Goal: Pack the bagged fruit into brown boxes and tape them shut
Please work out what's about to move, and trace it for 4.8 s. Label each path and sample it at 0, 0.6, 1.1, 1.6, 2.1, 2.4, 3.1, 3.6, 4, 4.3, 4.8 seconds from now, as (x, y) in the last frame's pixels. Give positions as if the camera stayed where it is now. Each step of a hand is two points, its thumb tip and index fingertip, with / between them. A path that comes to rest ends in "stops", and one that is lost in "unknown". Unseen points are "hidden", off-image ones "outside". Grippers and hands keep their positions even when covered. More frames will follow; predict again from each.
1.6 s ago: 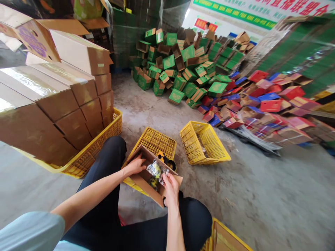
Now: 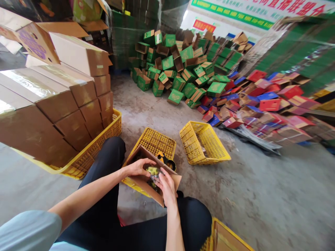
green fruit in clear plastic bag: hidden hidden hidden hidden (146, 165) (151, 168) (155, 171) (156, 168) (156, 170) (155, 172) (153, 171)
left hand: (151, 176)/(157, 164) (150, 159)/(150, 156) (152, 166)/(153, 165) (142, 159)/(144, 152) (145, 163)/(145, 158) (149, 160)/(149, 161) (152, 166)/(155, 164) (152, 157)/(152, 164) (152, 162)/(155, 158) (154, 170)/(154, 168) (153, 168)/(156, 168)
right hand: (161, 173)/(162, 167) (162, 174)/(163, 167) (162, 175)/(162, 168) (158, 175)/(157, 172) (157, 175)/(156, 172) (154, 177)/(157, 167) (161, 172)/(161, 170) (165, 169)/(163, 167) unknown

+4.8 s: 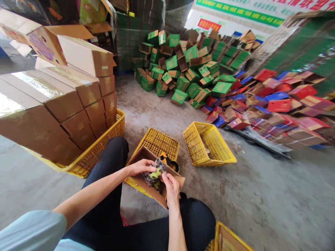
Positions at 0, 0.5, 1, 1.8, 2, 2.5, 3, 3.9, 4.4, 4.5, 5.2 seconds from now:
green fruit in clear plastic bag: (157, 172) (158, 172) (161, 173) (158, 170) (159, 171) (160, 172) (159, 173) (160, 175) (163, 181) (163, 182) (160, 175)
left hand: (156, 169)/(159, 169) (155, 180)/(161, 170) (155, 177)/(161, 167) (155, 161)/(159, 165) (154, 157)/(159, 163) (155, 167)/(155, 168) (155, 165)/(154, 167) (157, 171)/(159, 167) (158, 182)/(159, 176) (158, 182)/(158, 176) (157, 171)/(157, 166)
right hand: (163, 173)/(162, 173) (165, 174)/(163, 174) (171, 173)/(170, 172) (166, 173)/(165, 171) (167, 173)/(166, 171) (167, 171)/(166, 170) (168, 173)/(166, 171) (174, 174)/(170, 175) (178, 180)/(174, 183) (178, 181)/(173, 184) (168, 176)/(166, 173)

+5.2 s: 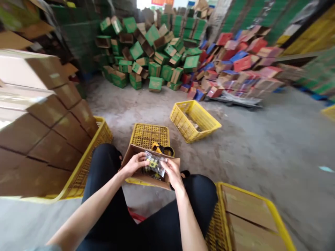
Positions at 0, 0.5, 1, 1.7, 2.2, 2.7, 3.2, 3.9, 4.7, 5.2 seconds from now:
left hand: (150, 162)/(149, 157) (146, 153)/(144, 158) (145, 152)/(142, 155) (148, 155)/(150, 154) (146, 153)/(143, 164) (147, 155)/(143, 163) (150, 160)/(147, 163) (149, 162)/(153, 154) (152, 166)/(154, 161) (154, 169)/(155, 163)
right hand: (161, 162)/(160, 160) (161, 159)/(161, 161) (155, 167)/(157, 154) (157, 162)/(157, 158) (159, 159)/(158, 163) (155, 162)/(156, 155) (157, 162)/(157, 156) (160, 160)/(160, 157) stops

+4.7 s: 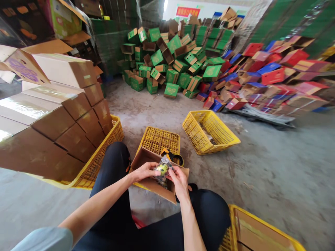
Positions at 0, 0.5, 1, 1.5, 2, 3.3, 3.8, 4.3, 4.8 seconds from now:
left hand: (161, 174)/(163, 169) (163, 177)/(164, 171) (161, 170)/(165, 168) (156, 159)/(159, 162) (158, 169)/(158, 154) (156, 162)/(157, 159) (158, 170)/(159, 157) (159, 170)/(161, 164) (159, 166)/(162, 167)
right hand: (170, 169)/(169, 168) (171, 168)/(170, 167) (169, 169)/(168, 168) (168, 171)/(165, 170) (167, 169)/(167, 166) (166, 174)/(164, 173) (166, 171)/(166, 165) stops

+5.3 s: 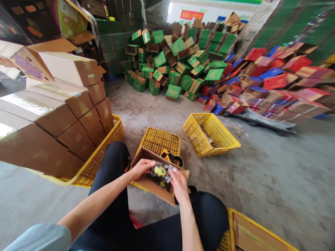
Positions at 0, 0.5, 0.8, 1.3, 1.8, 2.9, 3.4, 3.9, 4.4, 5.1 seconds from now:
green fruit in clear plastic bag: (161, 171) (161, 170) (160, 168) (160, 167) (156, 168) (151, 169) hidden hidden hidden hidden
left hand: (156, 163)/(157, 167) (156, 161)/(157, 165) (154, 159)/(156, 165) (154, 158)/(156, 159) (153, 156)/(160, 168) (149, 155)/(149, 155) (151, 155)/(150, 154) (151, 153)/(152, 154) (155, 163)/(151, 165) (154, 158)/(158, 162)
right hand: (170, 169)/(169, 166) (171, 168)/(169, 167) (167, 171)/(166, 168) (169, 171)/(168, 169) (157, 177)/(155, 173) (161, 172)/(158, 168) (154, 179)/(153, 171) (159, 166)/(156, 168) (160, 169)/(158, 167) (167, 169)/(167, 166)

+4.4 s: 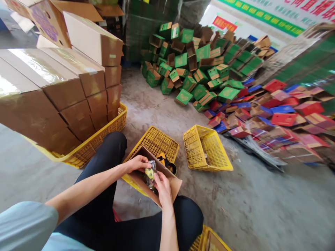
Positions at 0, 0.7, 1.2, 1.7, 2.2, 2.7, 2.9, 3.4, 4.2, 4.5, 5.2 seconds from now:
green fruit in clear plastic bag: (150, 172) (152, 173) (155, 172) (154, 175) (156, 173) (155, 174) (156, 175) (157, 175) (156, 172) stops
left hand: (153, 166)/(148, 166) (154, 162)/(156, 165) (154, 165)/(154, 169) (153, 168)/(153, 170) (153, 176)/(156, 172) (152, 178)/(157, 173) (153, 177)/(156, 175) (153, 175)/(157, 173) (152, 156)/(154, 164) (153, 168)/(154, 165) (152, 166)/(153, 162)
right hand: (156, 174)/(153, 170) (163, 175)/(162, 171) (159, 176)/(158, 174) (160, 176)/(159, 172) (162, 175)/(161, 171) (164, 175)/(162, 171) (164, 175)/(163, 171) (166, 175)/(166, 172) (163, 178)/(162, 178) (162, 179)/(162, 176) (166, 175)/(162, 171)

